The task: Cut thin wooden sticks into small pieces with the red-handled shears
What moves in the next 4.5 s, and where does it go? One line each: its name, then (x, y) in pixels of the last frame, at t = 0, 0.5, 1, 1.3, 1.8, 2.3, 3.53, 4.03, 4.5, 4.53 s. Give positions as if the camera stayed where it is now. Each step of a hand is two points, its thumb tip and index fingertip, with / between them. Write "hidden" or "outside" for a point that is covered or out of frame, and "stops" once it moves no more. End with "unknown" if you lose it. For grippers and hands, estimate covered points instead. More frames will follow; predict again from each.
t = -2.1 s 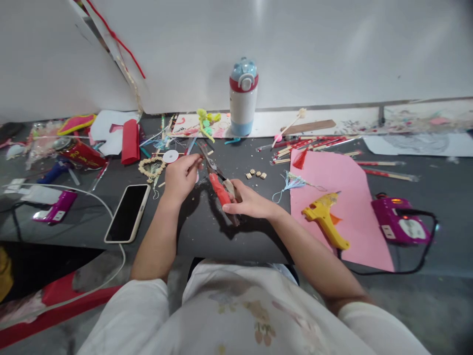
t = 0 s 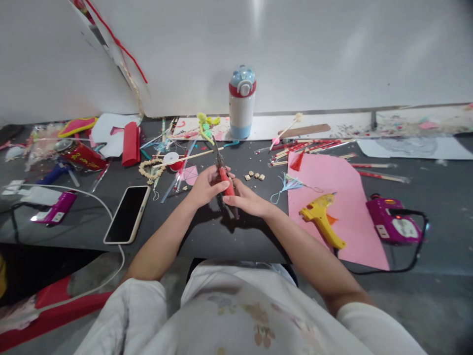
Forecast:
red-handled shears: (224, 176) (224, 175) (225, 177) (220, 180) (218, 183) (215, 186) (222, 183) (222, 182) hidden hidden
thin wooden stick: (197, 155) (197, 155) (196, 154) (203, 155) (201, 157) (200, 159) (204, 158) (205, 160) hidden hidden
left hand: (229, 184)/(230, 171) (229, 184)/(229, 172) (213, 172)/(213, 162) (203, 163)/(202, 154) (197, 163)/(200, 158) (197, 166)/(202, 161) (199, 166)/(204, 159) (201, 167)/(205, 160) (217, 171)/(214, 173) (219, 172)/(218, 172)

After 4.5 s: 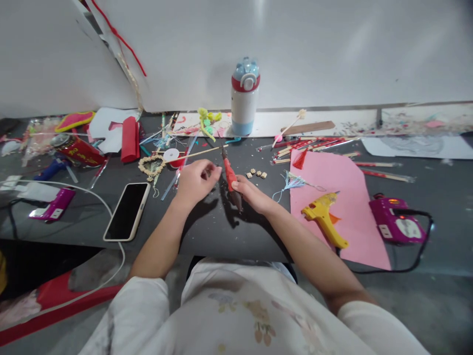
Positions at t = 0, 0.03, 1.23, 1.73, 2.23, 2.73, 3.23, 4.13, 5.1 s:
thin wooden stick: hidden hidden (194, 152) (198, 151) (199, 150) (200, 149) (203, 151) (205, 155) (206, 155)
left hand: (219, 168)/(216, 170) (221, 169)/(219, 169) (230, 187)/(231, 162) (232, 188)/(234, 164) (232, 190)/(235, 165) (233, 188)/(235, 164) (206, 163)/(206, 154) (199, 164)/(208, 155) (202, 164)/(209, 155)

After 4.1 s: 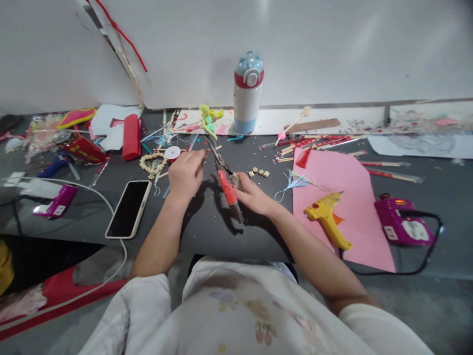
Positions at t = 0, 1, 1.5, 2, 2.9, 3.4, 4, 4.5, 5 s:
red-handled shears: (225, 179) (228, 179) (227, 174) (227, 169) (227, 169) (229, 173) (226, 179) stops
thin wooden stick: (206, 153) (207, 154) (207, 149) (197, 150) (197, 149) (202, 149) (206, 154) stops
left hand: (200, 162)/(209, 153) (202, 162)/(210, 153) (207, 160)/(207, 146) (234, 181)/(236, 166) (235, 182)/(236, 168) (209, 163)/(209, 156) (203, 160)/(208, 154) stops

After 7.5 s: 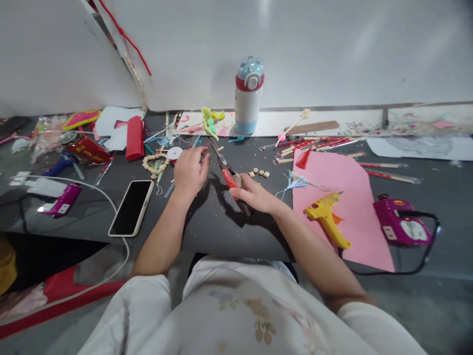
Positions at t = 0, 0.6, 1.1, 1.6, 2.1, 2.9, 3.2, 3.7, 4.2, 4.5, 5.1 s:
red-handled shears: (228, 177) (229, 181) (226, 182) (222, 188) (254, 171) (270, 166) (269, 165) (266, 172) stops
thin wooden stick: (208, 154) (209, 157) (210, 156) (201, 150) (199, 149) (217, 158) (223, 162) (234, 171) (236, 175) stops
left hand: (209, 158)/(209, 151) (208, 160)/(209, 160) (209, 158)/(209, 161) (199, 154)/(201, 153) (198, 152)/(199, 154) (215, 161)/(215, 163) (221, 166)/(221, 167) (231, 175)/(230, 176) (236, 178)/(233, 181) (238, 179)/(234, 182) (235, 182)/(238, 181)
right hand: (230, 190)/(236, 186) (235, 189)/(235, 194) (237, 187)/(234, 187) (233, 193)/(235, 190) (267, 171)/(272, 173) (285, 167)/(289, 159) (291, 163)/(290, 158) (243, 165)/(244, 178) (239, 167)/(242, 183) (239, 168)/(243, 183) (241, 171)/(245, 184)

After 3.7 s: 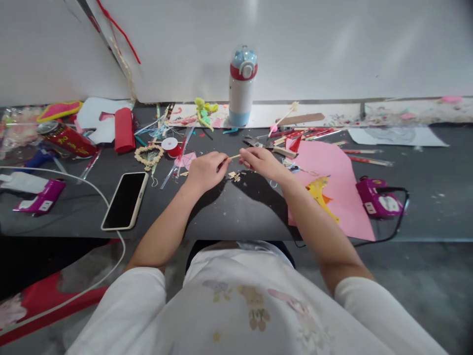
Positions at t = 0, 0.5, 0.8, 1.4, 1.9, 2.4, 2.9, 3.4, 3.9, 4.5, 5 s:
thin wooden stick: (231, 158) (234, 161) (235, 161) (237, 161) (236, 161) (222, 157) (223, 159) (223, 161) (225, 163) (235, 165) (231, 161)
left hand: (229, 161)/(227, 164) (233, 164)/(230, 169) (235, 165)/(232, 170) (232, 168)/(235, 169) (232, 166)/(235, 169) (222, 158)/(219, 161) (222, 161)/(219, 163) (224, 162)/(220, 165) (224, 165)/(222, 167) (233, 169)/(233, 169) (227, 163)/(226, 167)
right hand: (240, 150)/(241, 164) (237, 152)/(240, 168) (237, 154)/(241, 169) (239, 156)/(242, 170) (238, 156)/(243, 169) (240, 159)/(242, 167) (245, 163)/(242, 165) (243, 177)/(239, 176) (245, 175)/(241, 176) (240, 162)/(242, 168) (264, 153)/(269, 153)

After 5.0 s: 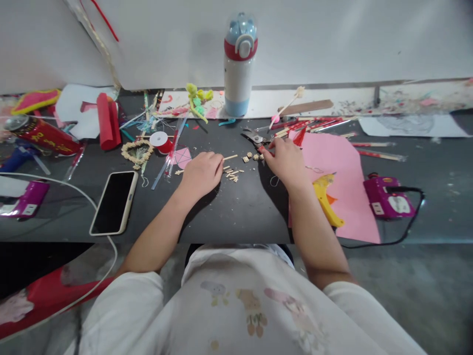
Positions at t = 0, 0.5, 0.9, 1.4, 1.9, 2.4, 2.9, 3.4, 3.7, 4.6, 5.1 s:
red-handled shears: (261, 146) (264, 148) (264, 147) (266, 145) (262, 137) (234, 151) (232, 150) (229, 150) (228, 150) (222, 154) (218, 157)
thin wooden stick: (226, 159) (226, 158) (226, 160) (225, 158) (217, 151) (190, 129) (196, 130) (200, 130) (200, 131) (187, 131) (182, 129)
left hand: (222, 162)/(221, 165) (222, 162)/(221, 165) (223, 163)/(221, 166) (222, 161)/(219, 165) (214, 156)/(213, 158) (190, 138)/(194, 139) (195, 140)/(199, 140) (199, 140)/(203, 138) (201, 139)/(203, 137) (196, 131)/(200, 134) (195, 130)/(194, 138)
right hand: (264, 149)/(269, 148) (269, 158)/(274, 156) (275, 159)/(275, 155) (279, 155)/(278, 150) (269, 147)/(268, 146) (246, 162)/(247, 163) (244, 163)/(244, 163) (241, 164)/(241, 163) (238, 164)/(239, 164) (235, 167)/(234, 165) (230, 170)/(231, 164)

